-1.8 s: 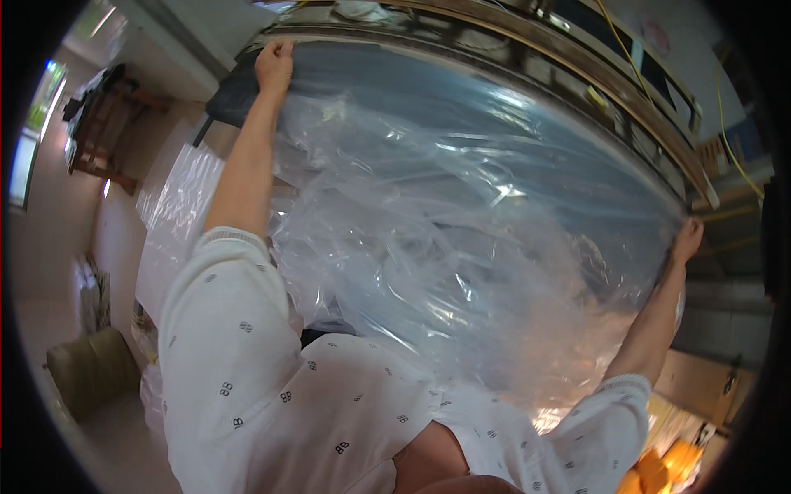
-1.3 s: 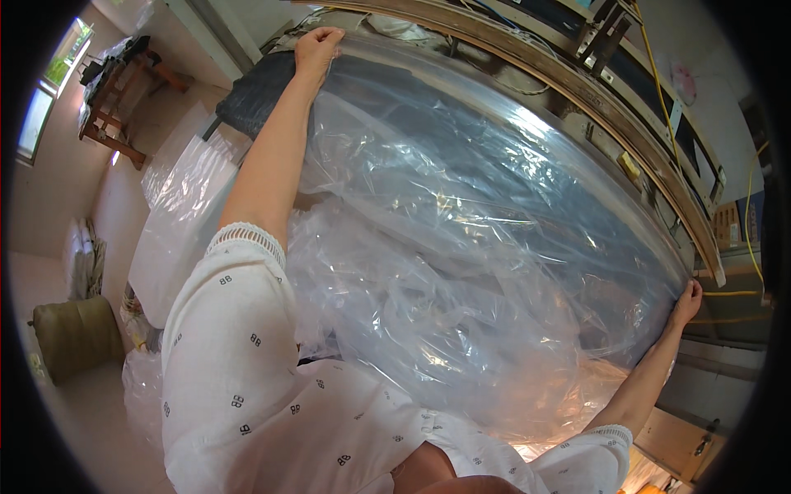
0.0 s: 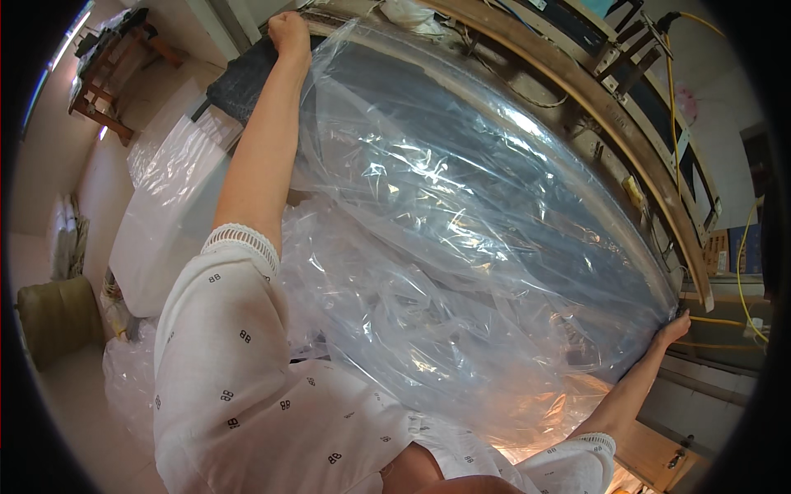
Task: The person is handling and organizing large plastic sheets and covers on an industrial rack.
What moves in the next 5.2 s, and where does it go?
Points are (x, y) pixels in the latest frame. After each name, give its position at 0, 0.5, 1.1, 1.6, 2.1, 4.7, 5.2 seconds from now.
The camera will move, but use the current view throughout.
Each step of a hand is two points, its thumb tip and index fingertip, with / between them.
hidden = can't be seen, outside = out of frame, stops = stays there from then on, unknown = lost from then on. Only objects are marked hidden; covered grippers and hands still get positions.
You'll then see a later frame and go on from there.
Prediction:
large clear plastic sheet: (451, 247) (442, 228) (416, 255) (422, 292) (468, 349) (373, 264) (452, 251)
left hand: (296, 14)/(301, 14) outside/(315, 5) (234, 92)/(239, 115) (250, 103)/(255, 98) (339, 16)/outside (286, 30)/(275, 34) (288, 27)/(283, 21)
right hand: (688, 312)/(683, 312) (670, 319)/(667, 326) (662, 351)/(660, 355) (661, 354)/(662, 345) (610, 362)/(610, 374) (454, 380)/(445, 362) (545, 384)/(549, 370)

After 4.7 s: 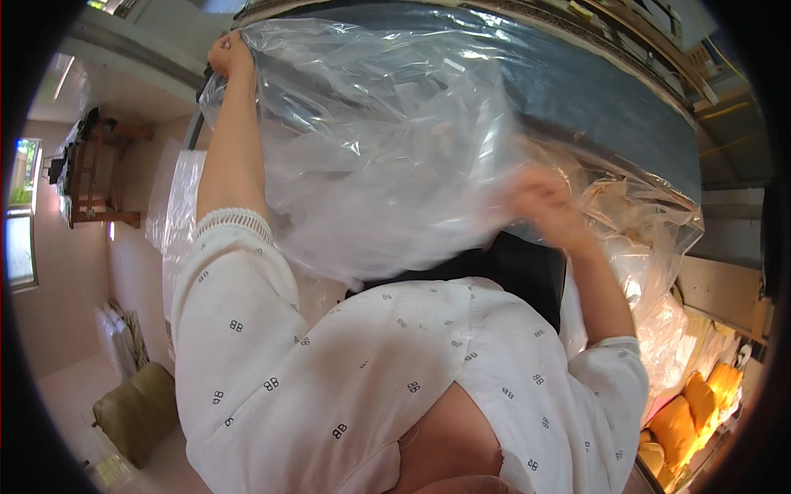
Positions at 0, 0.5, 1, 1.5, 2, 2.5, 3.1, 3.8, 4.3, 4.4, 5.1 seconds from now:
large clear plastic sheet: (395, 154) (461, 124) (623, 211) (523, 180) (530, 166) (522, 165) (513, 158) (501, 134) (509, 128) (506, 131) (531, 127)
long wooden press bar: (593, 7) (593, 7) (593, 7) (593, 7) (593, 7) (593, 7) (593, 7) (593, 7) outside outside outside
left hand: (236, 31)/(229, 39) (235, 34)/(229, 32) (299, 1)/(295, 2) (226, 52)/(218, 57) (221, 56)/(217, 59) (201, 66)/(197, 66) (160, 120)/(161, 115) (261, 7)/(261, 7) (260, 5)/(258, 11) (238, 15)/(241, 17) (224, 12)/(217, 14)
right hand: (513, 206)/(497, 194) (603, 189)/(599, 176) unknown

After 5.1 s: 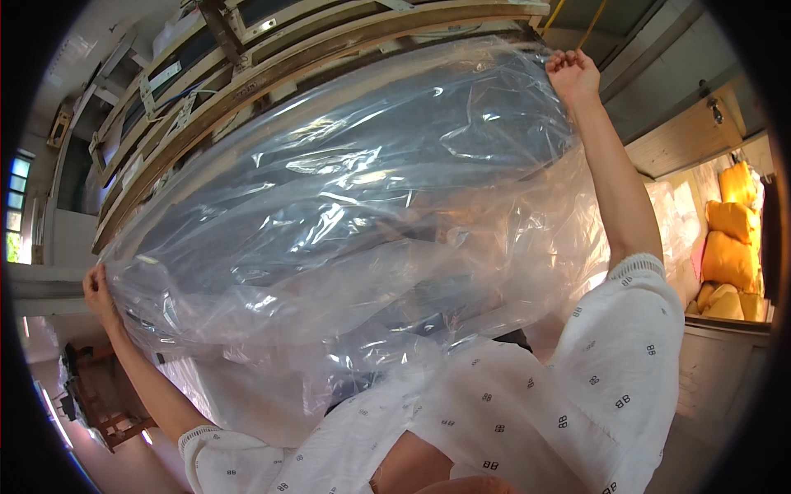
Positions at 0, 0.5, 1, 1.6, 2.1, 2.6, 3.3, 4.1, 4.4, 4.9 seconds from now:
large clear plastic sheet: (358, 228) (398, 244) (428, 241) (389, 261) (369, 259) (323, 273) (401, 290) (388, 266) (393, 274) (401, 286)
left hand: (105, 269)/(103, 270) (330, 108)/(307, 92) (249, 196)/(251, 193) (135, 300)/(139, 301) (137, 270)/(137, 269) (112, 263)/(114, 265) (149, 242)/(150, 238) (125, 321)/(122, 318) (119, 358)/(115, 352) (151, 382)/(151, 376)
right hand: (575, 52)/(571, 60) (557, 100)/(551, 105) (541, 100)/(545, 84) (582, 100)/(584, 95) (566, 83)/(569, 73) (445, 306)/(434, 314) (636, 251)/(639, 239) (504, 141)/(509, 110) (512, 127)/(514, 105) (520, 86)/(520, 81)

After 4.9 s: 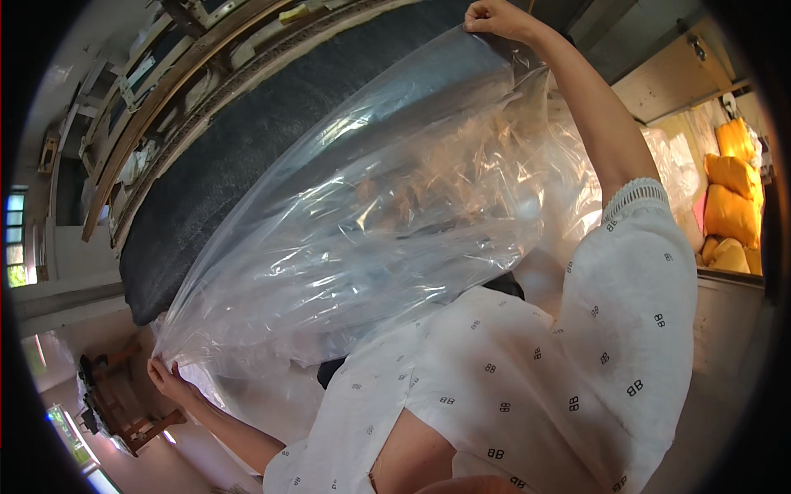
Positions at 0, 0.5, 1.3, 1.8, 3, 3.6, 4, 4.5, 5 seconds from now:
large clear plastic sheet: (371, 222) (328, 192) (313, 189) (315, 182) (325, 260) (376, 205) (396, 174) (391, 160) (343, 211)
long wooden press bar: (185, 68) (185, 68) (240, 61) (237, 63) (164, 94) stops
left hand: (149, 361)/(150, 355) (122, 251)/(124, 250) (113, 240)/(117, 240) (111, 252)/(116, 247) (156, 258)/(152, 243) (363, 75)/(369, 71) (384, 86)/(389, 69) (212, 108)/(222, 105) (106, 281)/(103, 285)
right hand: (473, 23)/(474, 19) outside outside outside (382, 122)/(373, 107) (420, 127)/(397, 95) (431, 117)/(400, 85) (497, 51)/(502, 33) (496, 102)/(501, 96)

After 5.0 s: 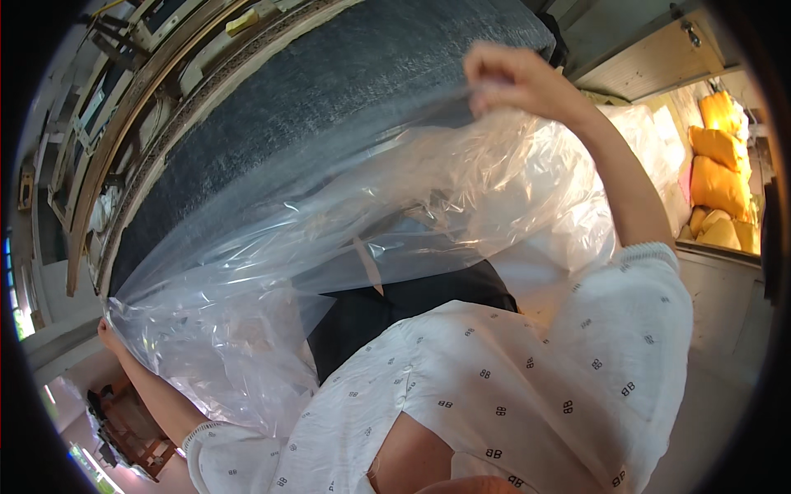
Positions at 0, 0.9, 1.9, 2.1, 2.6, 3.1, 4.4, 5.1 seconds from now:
large clear plastic sheet: (321, 228) (346, 177) (251, 300) (254, 224) (252, 230) (332, 193) (374, 198) (351, 205)
left hand: (99, 319)/(96, 323) (125, 319)/(127, 323) (110, 334)/(111, 332) (109, 330)/(108, 326) (111, 333)/(111, 328) (108, 324)/(109, 321) (140, 349)/(140, 352) (154, 384)/(155, 383)
right hand: (486, 107)/(492, 99) (486, 3)/outside (261, 314)/(262, 285) unknown

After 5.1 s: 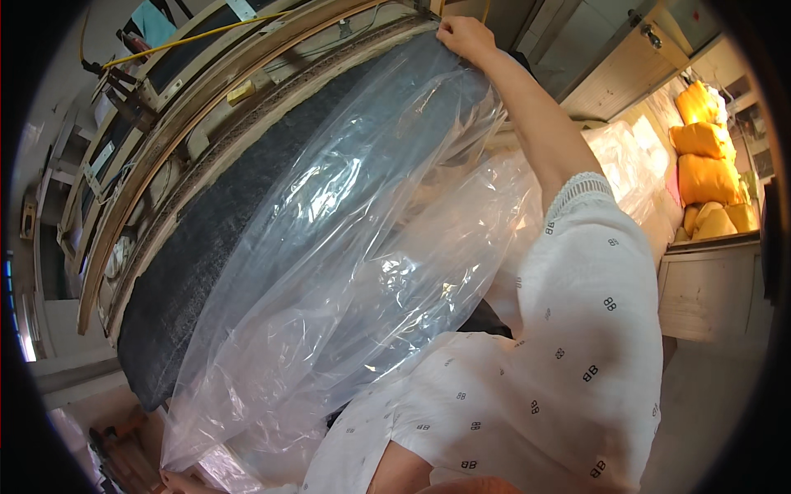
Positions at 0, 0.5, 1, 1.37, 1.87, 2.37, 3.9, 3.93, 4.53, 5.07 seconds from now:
large clear plastic sheet: (346, 259) (356, 287) (320, 280) (310, 262) (323, 286) (288, 299) (287, 263) (288, 257) (282, 265) (334, 244)
long wooden press bar: (177, 120) (177, 120) (177, 120) (177, 120) (177, 120) (177, 120) (205, 141) (209, 140) (171, 125) (171, 125)
left hand: (163, 432)/(163, 432) (186, 460)/(187, 457) (135, 417)/(135, 414) (130, 408)/(128, 400) (140, 470)/(138, 463) (121, 445)/(117, 438) (108, 328)/(107, 327) (108, 329)/(109, 325) (104, 338)/(110, 335) (111, 408)/(105, 412)
right hand: (443, 33)/(448, 34) (417, 46)/(420, 38) (489, 6)/(493, 4) outside (375, 111)/(370, 93) outside (434, 7)/(451, 7) (439, 5)/(456, 7) outside/(442, 2) (505, 126)/(504, 106)

